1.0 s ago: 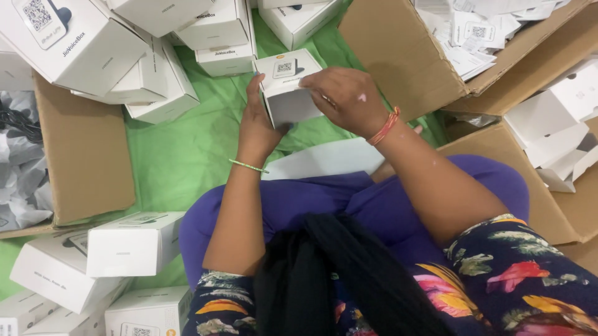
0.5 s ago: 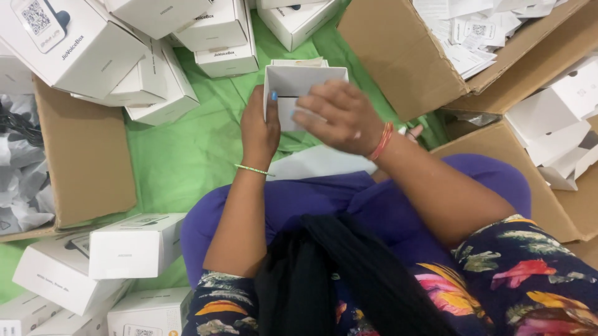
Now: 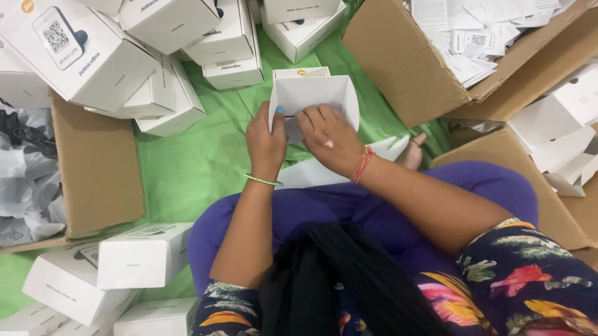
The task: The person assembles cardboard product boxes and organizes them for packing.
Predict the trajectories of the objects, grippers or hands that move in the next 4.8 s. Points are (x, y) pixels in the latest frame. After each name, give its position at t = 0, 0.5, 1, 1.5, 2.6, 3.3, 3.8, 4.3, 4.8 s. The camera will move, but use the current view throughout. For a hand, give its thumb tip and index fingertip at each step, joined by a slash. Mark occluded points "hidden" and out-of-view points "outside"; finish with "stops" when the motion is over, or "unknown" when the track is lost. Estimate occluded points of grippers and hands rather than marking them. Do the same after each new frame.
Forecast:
white JioVoiceBox product box with hinged lid: (310, 106) (302, 103) (304, 108) (295, 102) (305, 106) (315, 100) (311, 103) stops
white cardboard insert with finger notches: hidden hidden hidden (301, 120) (310, 124) (383, 80) (411, 47) (505, 113) (578, 164)
white folded cardboard cradle insert: hidden hidden hidden hidden hidden (335, 125) (324, 136) (342, 112) (494, 87)
left hand: (279, 109)/(280, 107) (269, 106)/(274, 110) (270, 108)/(273, 106) (248, 92)/(236, 73) (284, 109)/(280, 92) (323, 121)/(322, 100) (307, 136)/(309, 117) (323, 111)/(318, 94) (464, 94)/(466, 67)
right hand: (309, 134)/(300, 112) (313, 134)/(305, 111) (314, 133)/(305, 116) (318, 160)/(311, 155) (319, 139)/(295, 107) (370, 114)/(386, 55) (386, 89)/(422, 12) unknown

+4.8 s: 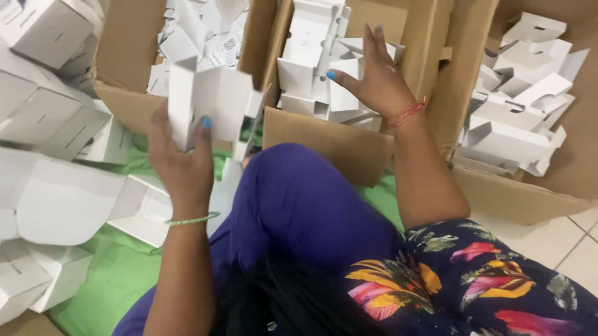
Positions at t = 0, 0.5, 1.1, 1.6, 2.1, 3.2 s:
white JioVoiceBox product box with hinged lid: (117, 203) (117, 203) (117, 203) (117, 203) (136, 211) (161, 189)
white folded cardboard cradle insert: (213, 105) (504, 89) hidden hidden hidden hidden
left hand: (205, 123)/(179, 105) (479, 120)/(472, 55) (207, 110)/(170, 81) (81, 258)/(50, 264) (75, 255)/(57, 234) (142, 217)/(123, 211)
right hand: (334, 79)/(373, 26) (526, 80)/outside (240, 104)/(218, 52) (107, 183)/(85, 148) (139, 186)/(92, 155) (209, 227)/(163, 201)

